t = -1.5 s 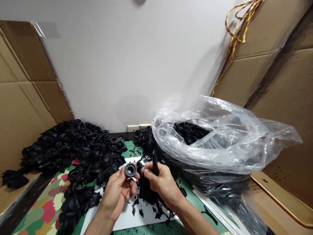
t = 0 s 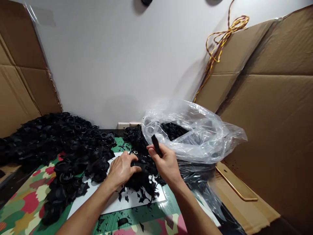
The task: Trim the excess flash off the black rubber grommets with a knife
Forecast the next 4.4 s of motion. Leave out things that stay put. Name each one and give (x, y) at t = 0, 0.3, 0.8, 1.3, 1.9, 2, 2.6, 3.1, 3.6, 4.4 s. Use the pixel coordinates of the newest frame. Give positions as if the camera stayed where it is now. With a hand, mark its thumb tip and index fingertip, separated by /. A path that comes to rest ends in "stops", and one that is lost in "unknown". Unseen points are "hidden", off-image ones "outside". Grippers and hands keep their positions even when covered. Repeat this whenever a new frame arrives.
black-handled trimming knife: (156, 146) (158, 145) (160, 147) (155, 147) (162, 151) (165, 150) (154, 156) (147, 159) (156, 150) (148, 156)
black rubber grommet with flash: hidden hidden hidden (126, 157) (130, 161) (132, 159) (128, 156) (128, 162) (121, 161) (119, 160)
clump of black rubber scraps: (143, 175) (137, 169) (139, 153) (139, 153) hidden hidden hidden hidden hidden hidden
left hand: (138, 167)/(138, 162) (124, 172)/(123, 169) (120, 155)/(119, 158) (128, 161)/(130, 156) (128, 155)/(124, 164) (128, 152)/(126, 162) (130, 157)/(127, 160) (132, 163)/(129, 166) (121, 159)/(118, 165) (120, 159)/(117, 165)
right hand: (150, 147)/(147, 150) (149, 144)/(146, 155) (150, 147)/(151, 154) (146, 148)/(146, 157) (154, 150)/(146, 152) (161, 149)/(151, 150) (142, 155)/(140, 155) (136, 157)/(133, 161) (144, 149)/(142, 155) (139, 156)/(140, 165)

